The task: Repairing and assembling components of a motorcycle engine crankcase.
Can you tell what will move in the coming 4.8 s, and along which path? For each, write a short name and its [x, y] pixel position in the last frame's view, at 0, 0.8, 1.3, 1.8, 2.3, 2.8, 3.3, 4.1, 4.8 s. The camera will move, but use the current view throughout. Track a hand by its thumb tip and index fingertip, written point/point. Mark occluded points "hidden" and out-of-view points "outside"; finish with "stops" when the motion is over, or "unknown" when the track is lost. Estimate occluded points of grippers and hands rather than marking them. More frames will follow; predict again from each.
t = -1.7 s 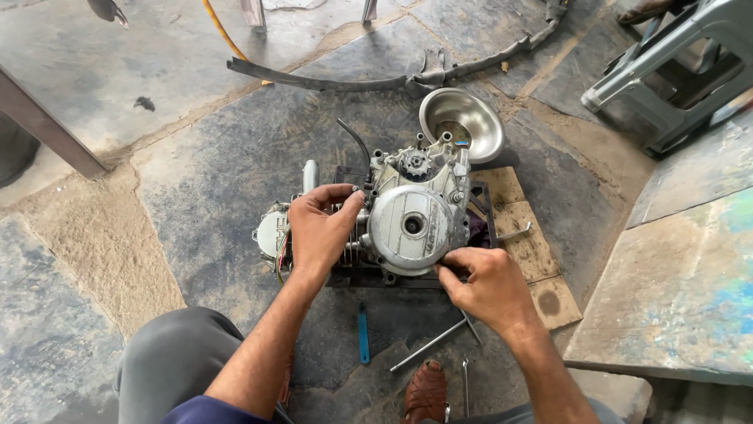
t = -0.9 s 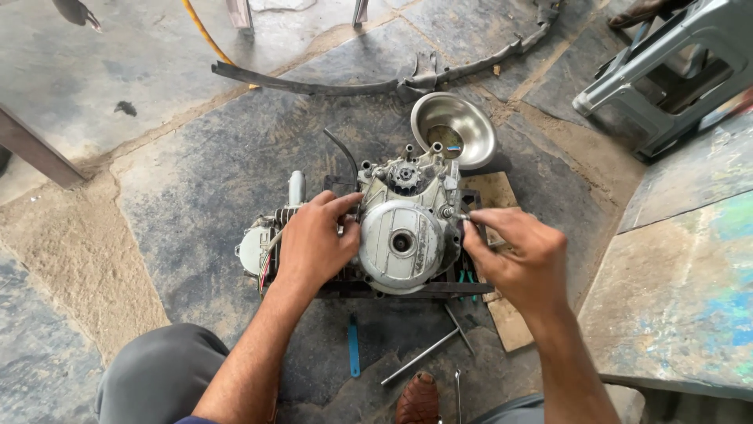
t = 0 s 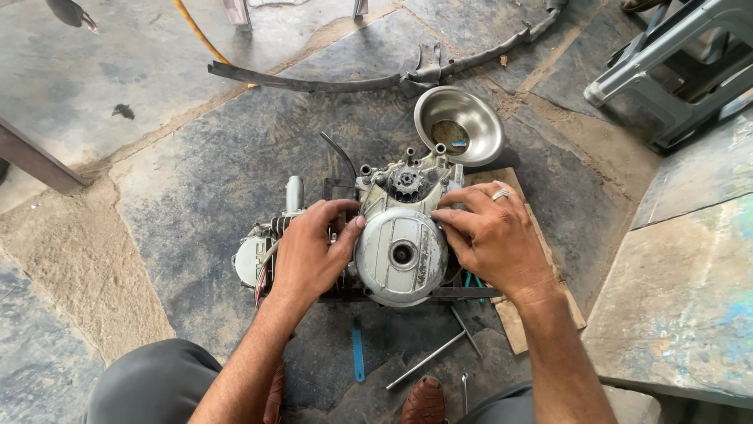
steel T-handle socket wrench: hidden hidden hidden hidden [599, 201] [506, 188] [512, 195] [513, 182] [514, 175]
left hand: [359, 220]/[356, 203] [345, 217]/[343, 206] [333, 245]/[329, 234] [345, 257]/[343, 243] [408, 223]/[423, 203] [431, 234]/[420, 224] [438, 227]/[423, 220] [462, 228]/[437, 216] [460, 218]/[454, 212]
right hand: [443, 228]/[435, 216] [474, 334]/[472, 345] [449, 387]/[449, 384] unknown

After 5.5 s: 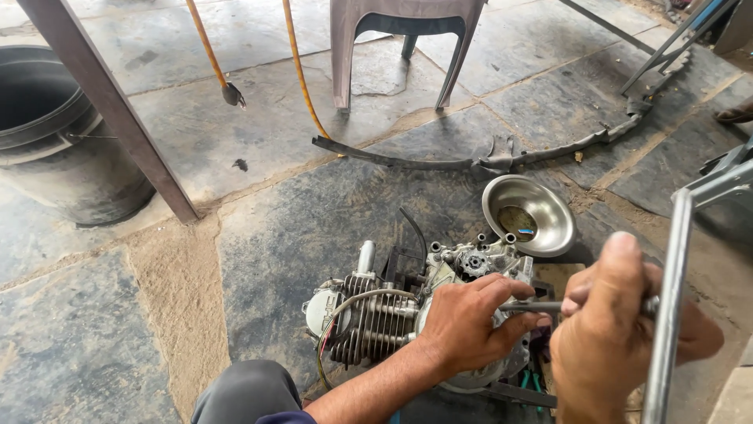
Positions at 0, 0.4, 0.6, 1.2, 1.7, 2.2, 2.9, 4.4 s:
steel T-handle socket wrench: [624, 306] [596, 278] [594, 277] [575, 279] [561, 302] [560, 302] [620, 300] [635, 294]
left hand: [542, 319]/[528, 288] [517, 306]/[496, 309] [514, 304]/[496, 304] [508, 306]/[492, 310] [514, 311]/[496, 314] [518, 310]/[495, 317] [516, 310]/[497, 308] [481, 311]/[501, 280]
right hand: [641, 244]/[658, 258] [563, 240]/[563, 261] [562, 233]/[566, 254] [559, 240]/[571, 285] [550, 247]/[570, 281] [584, 255]/[586, 282] [624, 242]/[616, 283] [608, 245]/[601, 278]

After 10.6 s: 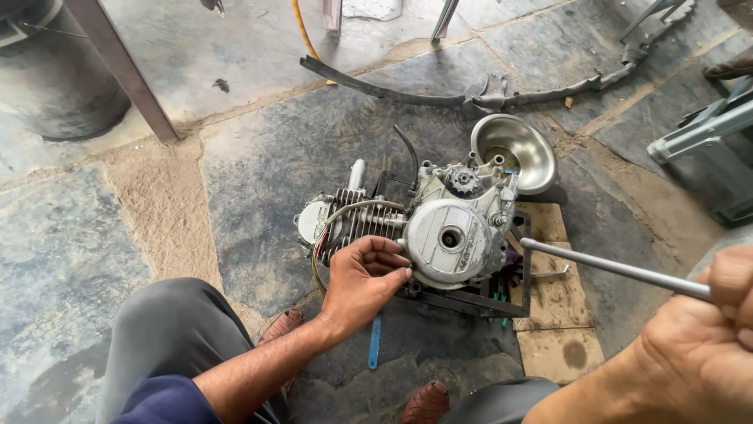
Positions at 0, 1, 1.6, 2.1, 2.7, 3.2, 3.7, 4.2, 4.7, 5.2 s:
steel T-handle socket wrench: [647, 277] [506, 266] [467, 254] [450, 263] [458, 261] [435, 264] [436, 252] [440, 246] [453, 246] [444, 261]
left hand: [406, 270]/[399, 251] [401, 269]/[403, 249] [405, 276]/[403, 259] [409, 291]/[419, 270] [412, 287]/[423, 260] [417, 283]/[418, 264] [417, 288]/[423, 245] [422, 286]/[414, 246] [423, 267]/[422, 237] [424, 270]/[423, 240]
right hand: outside [527, 246]/[514, 254] [452, 248]/[447, 241] [410, 286]/[403, 259] [421, 279]/[415, 259] [415, 279]/[417, 248] [414, 273]/[421, 246] [417, 262]/[429, 232] [423, 255]/[439, 234] [406, 263]/[424, 238]

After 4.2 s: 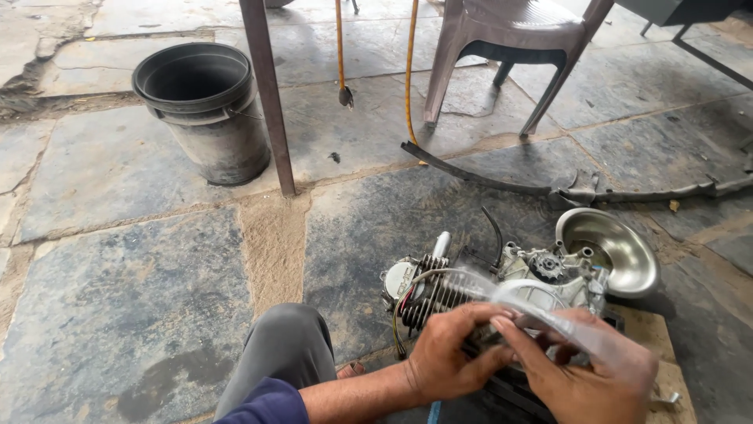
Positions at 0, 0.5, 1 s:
steel T-handle socket wrench: [532, 316] [543, 320] [533, 332]
left hand: [512, 350]/[508, 311] [511, 334]/[513, 306] [512, 338]/[513, 310]

